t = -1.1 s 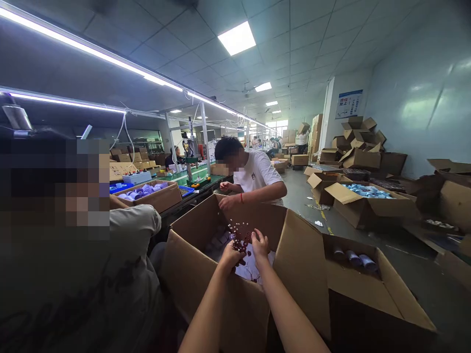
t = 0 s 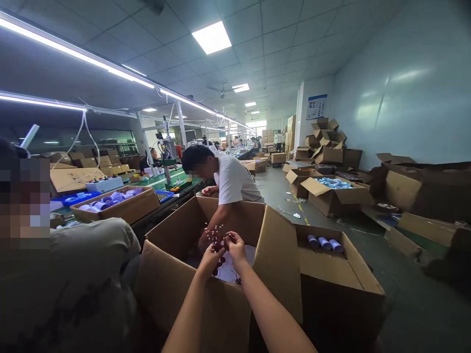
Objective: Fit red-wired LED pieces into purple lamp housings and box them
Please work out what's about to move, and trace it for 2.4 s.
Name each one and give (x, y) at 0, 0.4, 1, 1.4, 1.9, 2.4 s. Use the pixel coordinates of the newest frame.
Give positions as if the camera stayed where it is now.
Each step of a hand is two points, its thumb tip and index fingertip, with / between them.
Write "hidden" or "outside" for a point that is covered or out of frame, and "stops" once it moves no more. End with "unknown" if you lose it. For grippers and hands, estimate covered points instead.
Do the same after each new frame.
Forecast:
left hand: (224, 243)/(225, 245) (222, 242)/(224, 247) (222, 242)/(224, 247) (225, 245)/(227, 248) (232, 251)/(233, 254) (228, 248)/(229, 252)

